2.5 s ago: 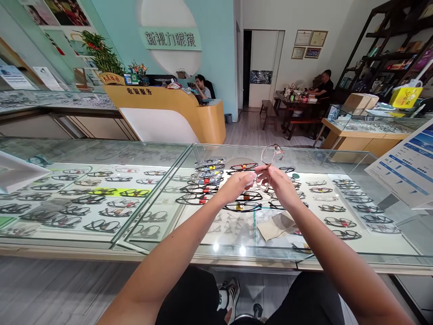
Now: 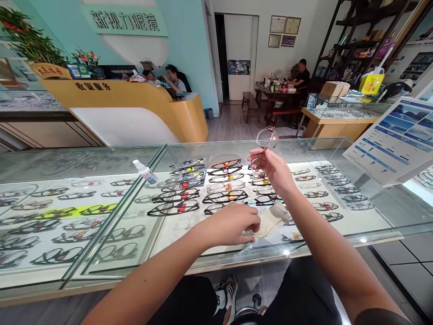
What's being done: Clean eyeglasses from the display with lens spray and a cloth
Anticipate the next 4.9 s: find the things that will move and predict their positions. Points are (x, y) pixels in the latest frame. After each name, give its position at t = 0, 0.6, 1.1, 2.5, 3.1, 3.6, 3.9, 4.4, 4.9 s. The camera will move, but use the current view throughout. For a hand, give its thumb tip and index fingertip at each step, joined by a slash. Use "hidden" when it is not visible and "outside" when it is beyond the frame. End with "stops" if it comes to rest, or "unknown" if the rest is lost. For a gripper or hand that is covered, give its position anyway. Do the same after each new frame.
thin round-frame eyeglasses: (265, 149) (264, 150) (264, 150) (257, 157) (239, 169) (237, 171) stops
beige cleaning cloth: (268, 222) (269, 220) (241, 204) (230, 183) (222, 171) (227, 174) (227, 173) (228, 171) (230, 168)
left hand: (252, 241)/(253, 235) (259, 217)/(255, 220) (235, 178)/(235, 181) (230, 168)/(224, 172) (218, 161)/(215, 168) (219, 162)/(225, 171) (229, 170)/(220, 161) (231, 169)/(227, 162) (231, 170)/(227, 159)
right hand: (265, 150)/(251, 153) (264, 150)/(250, 154) (265, 150)/(251, 155) (256, 159)/(242, 164) (238, 174)/(228, 187) (236, 179)/(226, 191) (237, 180)/(227, 195) stops

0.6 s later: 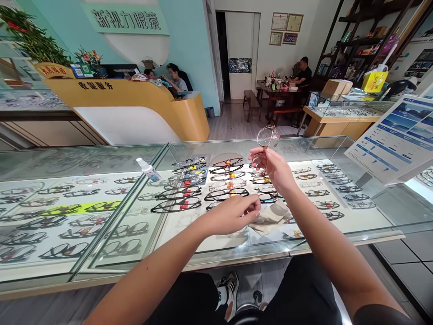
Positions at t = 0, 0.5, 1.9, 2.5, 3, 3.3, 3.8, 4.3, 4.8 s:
thin round-frame eyeglasses: (265, 148) (265, 149) (258, 155) (240, 167) (238, 169) (236, 169) (236, 169) (237, 168) (234, 173)
beige cleaning cloth: (269, 218) (242, 201) (231, 181) (224, 169) (228, 171) (228, 171) (229, 169) (232, 166) (231, 173)
left hand: (259, 214)/(256, 217) (236, 175)/(236, 179) (231, 166)/(226, 170) (220, 159)/(217, 166) (221, 160)/(227, 169) (231, 167)/(221, 159) (233, 167)/(228, 160) (232, 167)/(229, 157) (235, 172)/(235, 176)
right hand: (265, 148)/(251, 153) (266, 148)/(252, 153) (257, 157)/(243, 162) (239, 172)/(230, 184) (237, 176)/(227, 189) (238, 178)/(228, 192) (238, 178)/(229, 193) (238, 178)/(230, 192) (237, 181)/(231, 198)

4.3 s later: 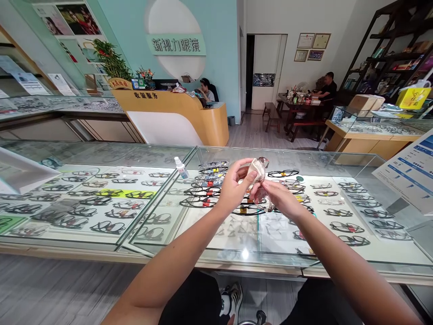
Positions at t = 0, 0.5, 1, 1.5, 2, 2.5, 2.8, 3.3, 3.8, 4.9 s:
thin round-frame eyeglasses: (261, 174) (258, 178) (257, 182) (256, 181) (254, 179) (257, 176) stops
beige cleaning cloth: (256, 172) (256, 177) (259, 179) (260, 180) (258, 182) (259, 174) stops
left hand: (258, 173)/(254, 163) (260, 177)/(258, 181) (262, 185)/(260, 179) (261, 183)/(258, 181) (257, 173)/(253, 183) (256, 175)/(259, 173) (259, 175)/(260, 169) (260, 175)/(258, 171) (260, 175)/(256, 172) (261, 176)/(259, 175)
right hand: (262, 183)/(252, 195) (260, 185)/(253, 201) (258, 186)/(254, 201) (260, 186)/(256, 201) (256, 191)/(251, 209) (264, 182)/(257, 192) (264, 181)/(256, 190) (265, 180)/(256, 190) (264, 180)/(257, 188) (266, 179)/(261, 191)

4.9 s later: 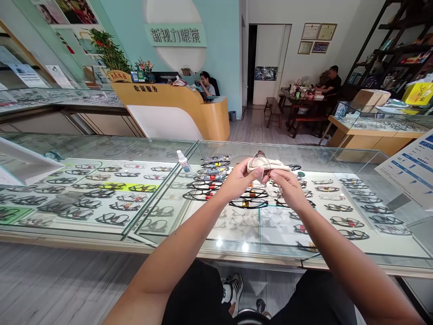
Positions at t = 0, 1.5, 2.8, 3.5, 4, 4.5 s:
thin round-frame eyeglasses: (262, 167) (259, 168) (259, 174) (258, 173) (258, 173) (272, 160)
left hand: (264, 169)/(262, 169) (269, 169)/(260, 178) (257, 164)/(260, 172) (269, 175)/(263, 173) (256, 160)/(261, 167) (255, 159)/(263, 161)
right hand: (270, 173)/(264, 184) (263, 175)/(258, 188) (263, 180)/(261, 194) (263, 177)/(260, 191) (262, 177)/(259, 191) (277, 164)/(268, 172)

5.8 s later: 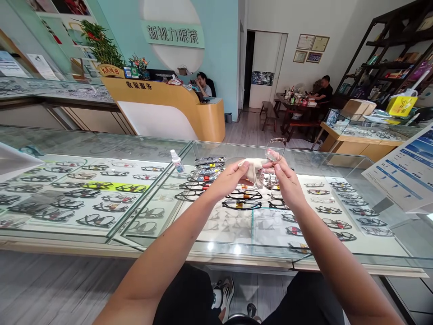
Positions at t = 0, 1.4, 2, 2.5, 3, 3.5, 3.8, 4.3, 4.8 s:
thin round-frame eyeglasses: (274, 156) (269, 163) (267, 164) (268, 163) (268, 163) (265, 164) (262, 166) (266, 164) (266, 163)
beige cleaning cloth: (254, 171) (255, 177) stops
left hand: (251, 162)/(260, 167) (262, 176)/(267, 167) (264, 172)/(266, 170) (258, 184)/(267, 169) (264, 176)/(265, 168) (262, 173)/(263, 168) (264, 176)/(263, 173) (268, 192)/(267, 172) (262, 174)/(263, 169)
right hand: (275, 165)/(262, 169) (268, 169)/(256, 168) (267, 170)/(256, 169) (270, 166)/(259, 167) (268, 168)/(257, 168) (267, 171)/(254, 174) (263, 173)/(252, 179) (267, 168)/(257, 170) (266, 169)/(257, 170)

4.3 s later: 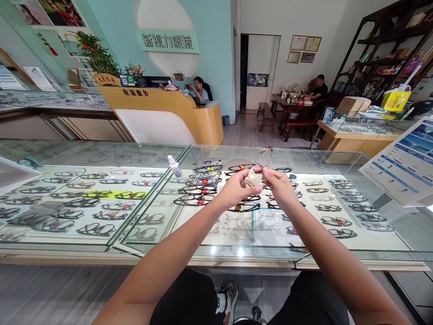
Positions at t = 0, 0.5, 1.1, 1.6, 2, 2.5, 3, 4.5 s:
thin round-frame eyeglasses: (262, 165) (262, 165) (260, 165) (260, 165) (260, 165) (259, 164) (263, 164) (271, 159)
beige cleaning cloth: (253, 181) (252, 181) (249, 179) (250, 181) (251, 181) (250, 177) (253, 178) (257, 171)
left hand: (265, 193)/(264, 172) (258, 175)/(260, 171) (259, 175)/(259, 169) (258, 181)/(260, 171) (258, 184)/(257, 180) (263, 179)/(259, 175) (264, 187)/(262, 175) (242, 166)/(242, 164)
right hand: (263, 169)/(253, 171) (261, 170)/(253, 171) (259, 173)/(249, 172) (260, 172)/(252, 169) (260, 172)/(252, 170) (259, 172)/(251, 169) (264, 171)/(255, 169) (273, 162)/(265, 163)

